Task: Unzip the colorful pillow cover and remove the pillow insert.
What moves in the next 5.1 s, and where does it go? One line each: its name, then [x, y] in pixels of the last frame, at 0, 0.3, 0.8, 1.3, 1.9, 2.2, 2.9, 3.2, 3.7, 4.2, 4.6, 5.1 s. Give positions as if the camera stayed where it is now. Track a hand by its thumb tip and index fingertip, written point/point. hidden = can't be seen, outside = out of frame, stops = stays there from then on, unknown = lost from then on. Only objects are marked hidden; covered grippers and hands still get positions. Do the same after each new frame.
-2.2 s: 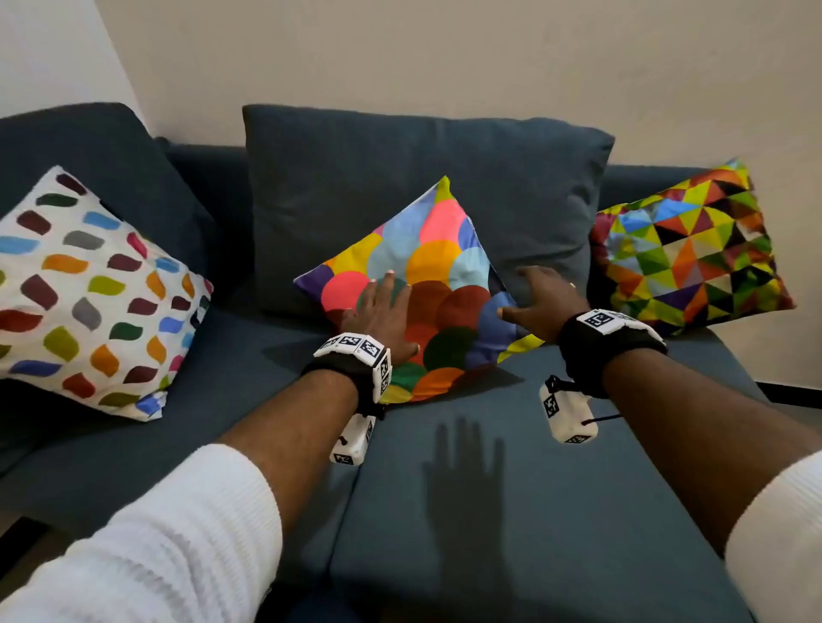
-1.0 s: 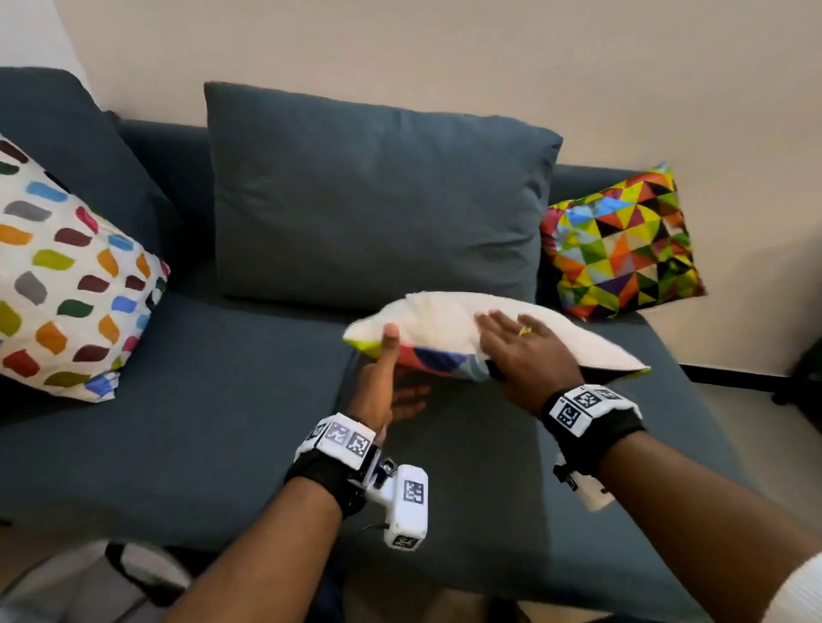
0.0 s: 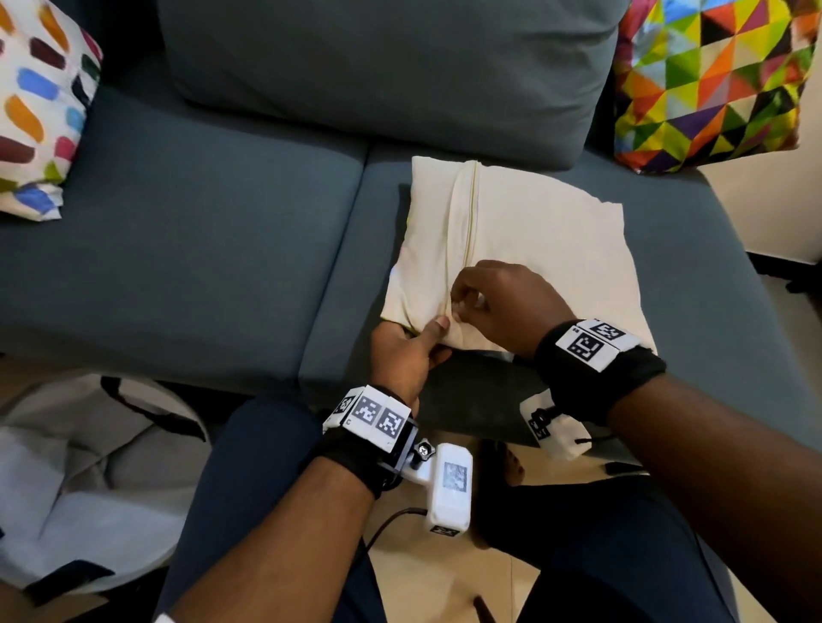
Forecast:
colorful circle-pattern pillow cover with cream back: [516, 254] [517, 254] [515, 253] [517, 252] [516, 274] [511, 263] [511, 255] [511, 264] [521, 252] [528, 257] [543, 219] [511, 230]
white pillow insert: hidden hidden hidden hidden hidden hidden hidden [460, 187] [470, 244] [470, 231] [524, 175] [513, 166]
left hand: [442, 319]/[433, 309] [443, 322]/[434, 304] [446, 326]/[435, 305] [457, 311]/[440, 287] [456, 320]/[452, 319] [460, 348]/[463, 349] [487, 386]/[470, 371] [456, 303]/[458, 312] [445, 303]/[423, 316] [431, 315]/[429, 272] [497, 177]/[497, 168] [494, 176]/[521, 101]
right hand: [458, 311]/[458, 306] [464, 305]/[467, 308] [464, 277]/[473, 266] [467, 294]/[451, 291] [495, 250]/[448, 264] [509, 202]/[454, 209] [501, 160]/[474, 161] [467, 232]/[443, 237] [467, 314]/[483, 280] [435, 319]/[447, 240] [503, 190]/[489, 191] [612, 170]/[588, 149]

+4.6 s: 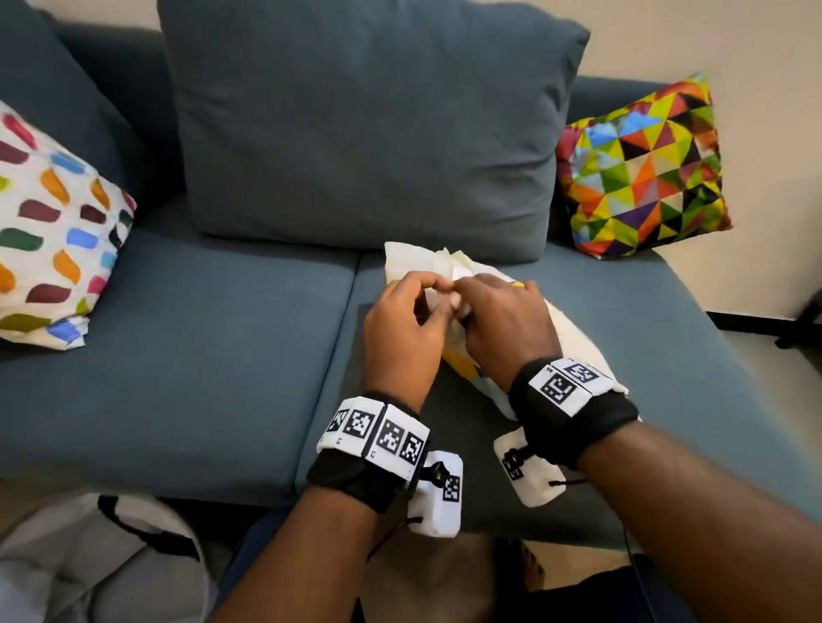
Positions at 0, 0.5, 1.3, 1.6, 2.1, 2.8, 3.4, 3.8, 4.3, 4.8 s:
colorful circle-pattern pillow cover with cream back: [495, 331] [464, 347] [472, 350] [467, 350] [475, 362] [488, 400] [508, 403] [508, 417] [523, 436] [558, 423]
white pillow insert: [482, 289] [468, 286] [471, 299] [455, 310] [463, 281] [458, 300] [486, 269] [499, 304] [511, 305] [482, 297]
left hand: [454, 299]/[453, 291] [449, 302]/[460, 249] [427, 303]/[445, 268] [390, 317]/[430, 253] [447, 315]/[454, 255] [363, 279]/[378, 237] [486, 331]/[429, 262] [467, 345]/[439, 255] [449, 369]/[428, 322] [602, 430]/[567, 385]
right hand: [462, 307]/[453, 305] [543, 290]/[518, 278] [502, 287]/[500, 285] [538, 287]/[533, 293] [467, 306]/[485, 284] [549, 366]/[533, 340] [488, 300]/[521, 243] [523, 307]/[516, 289] [549, 315]/[591, 266] [547, 346]/[571, 320]

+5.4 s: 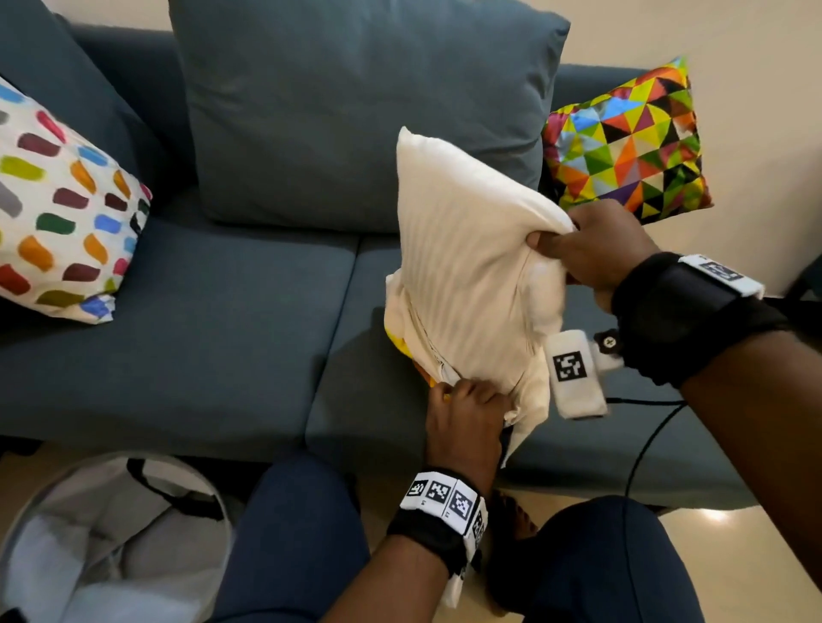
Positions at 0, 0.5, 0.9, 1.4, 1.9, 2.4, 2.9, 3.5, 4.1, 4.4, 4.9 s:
colorful circle-pattern pillow cover with cream back: [443, 379] [496, 335] [489, 346] [478, 350] [493, 347] [493, 347] [444, 347] [435, 375] [451, 364] [448, 354] [433, 356]
white pillow insert: [475, 270] [532, 253] [531, 243] [530, 261] [524, 263] [452, 251] [367, 236] [393, 266] [463, 200] [581, 232] [618, 320]
left hand: [491, 429]/[510, 421] [514, 335]/[454, 297] [479, 320]/[436, 284] [455, 342]/[423, 290] [482, 269]/[464, 237] [315, 222]/[325, 203] [464, 240]/[436, 161] [358, 178]/[343, 164] [483, 193]/[461, 146] [474, 394]/[446, 307] [463, 366]/[470, 343]
right hand: [529, 236]/[541, 245] [547, 240]/[543, 236] [509, 290]/[488, 226] [538, 191]/[538, 196] [565, 261]/[613, 187] [530, 276]/[558, 221] [443, 304]/[444, 228] [472, 350]/[478, 302] [566, 239]/[565, 226] [686, 257]/[679, 245] [693, 352]/[740, 346]

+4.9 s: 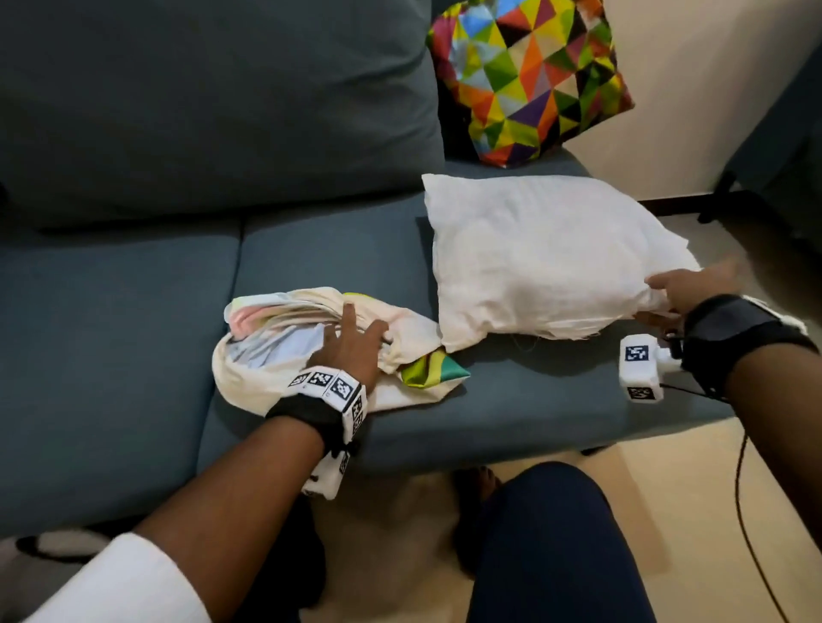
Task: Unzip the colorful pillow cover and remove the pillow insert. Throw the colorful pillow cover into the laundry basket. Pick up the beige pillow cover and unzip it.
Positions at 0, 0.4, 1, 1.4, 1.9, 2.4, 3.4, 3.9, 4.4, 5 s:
colorful circle-pattern pillow cover with cream back: [334, 353] [324, 342] [244, 320] outside outside outside stops
white pillow insert: [546, 259] [482, 245] stops
beige pillow cover: hidden hidden hidden outside outside outside outside outside [169, 502] [184, 476]
left hand: [375, 355]/[381, 326] [310, 315]/[302, 313] [80, 338]/[49, 290] outside outside outside outside outside [144, 242]/[142, 281] [126, 318]/[105, 296]
right hand: [624, 286]/[673, 267] [460, 319]/[478, 250] [237, 316]/[235, 307] outside outside outside outside outside [206, 319]/[284, 311] [356, 283]/[378, 308]

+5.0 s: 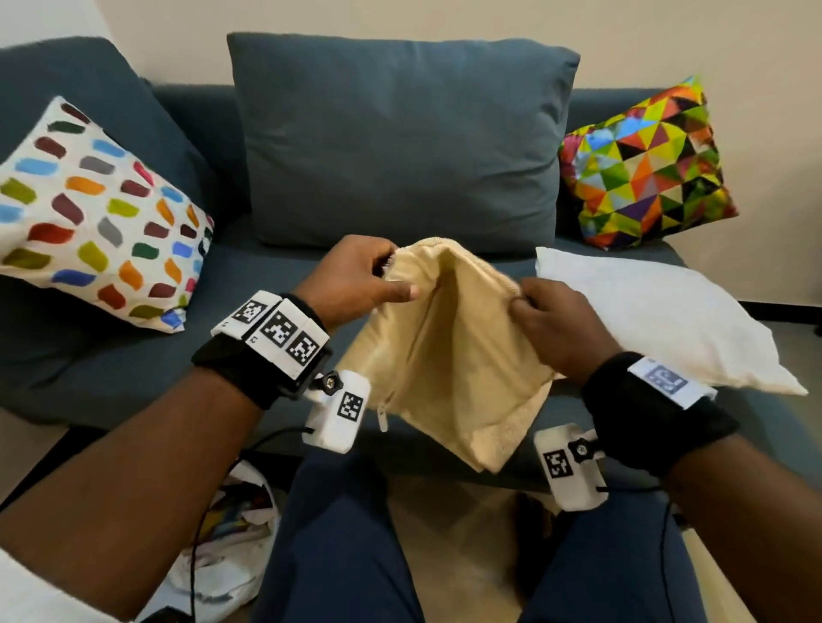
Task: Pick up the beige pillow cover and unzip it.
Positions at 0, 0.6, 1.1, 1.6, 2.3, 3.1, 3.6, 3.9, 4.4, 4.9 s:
beige pillow cover: [456, 353] [526, 295] [446, 254] [482, 322] [496, 344] [475, 358] [482, 361] [455, 370] [445, 380] [444, 372]
left hand: [412, 290]/[400, 279] [324, 251]/[319, 249] [277, 156]/[276, 171] [388, 284]/[382, 276] [413, 330]/[422, 328] [385, 306]/[370, 273] [442, 330]/[440, 333] [403, 320]/[405, 321] [378, 333]/[340, 327] [365, 332]/[363, 326]
right hand: [519, 297]/[529, 313] [623, 197]/[619, 195] [614, 171]/[615, 182] [530, 240]/[536, 223] [405, 341]/[414, 332] [483, 311]/[480, 318] [507, 299]/[504, 308] [562, 290]/[560, 296] [437, 300]/[427, 310] [415, 291]/[416, 297]

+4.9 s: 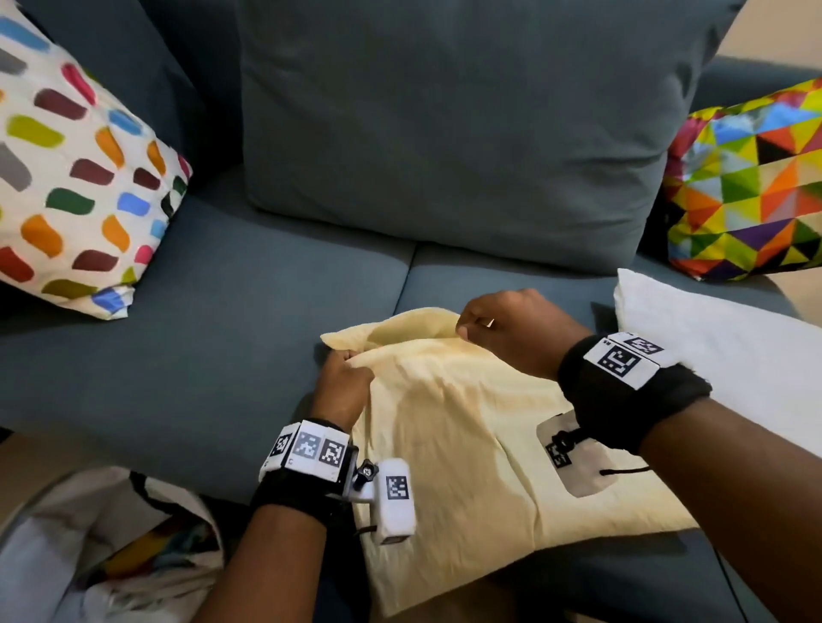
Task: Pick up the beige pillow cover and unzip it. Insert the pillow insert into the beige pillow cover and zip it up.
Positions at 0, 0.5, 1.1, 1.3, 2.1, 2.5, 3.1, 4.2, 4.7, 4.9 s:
white pillow insert: [732, 360] [732, 360] [732, 360] [732, 360] [732, 360] [732, 360] [732, 360] [751, 390] [604, 401] [600, 397]
beige pillow cover: [482, 443] [553, 443] [509, 463] [585, 432] [450, 421] [421, 390] [422, 384] [421, 390] [403, 387] [400, 386]
left hand: [377, 373]/[374, 361] [508, 330]/[582, 332] [496, 341]/[538, 249] [365, 336]/[347, 328] [280, 203]/[258, 183] [343, 289]/[319, 238] [269, 425]/[250, 434] [490, 406]/[506, 356] [477, 371]/[476, 369] [478, 369]/[475, 371]
right hand: [462, 328]/[462, 335] [646, 226]/[545, 169] outside outside [742, 252]/[766, 251] [569, 296]/[581, 282] [543, 520]/[566, 516] [725, 396]/[705, 328] [609, 461]/[537, 409] [558, 427]/[541, 350]

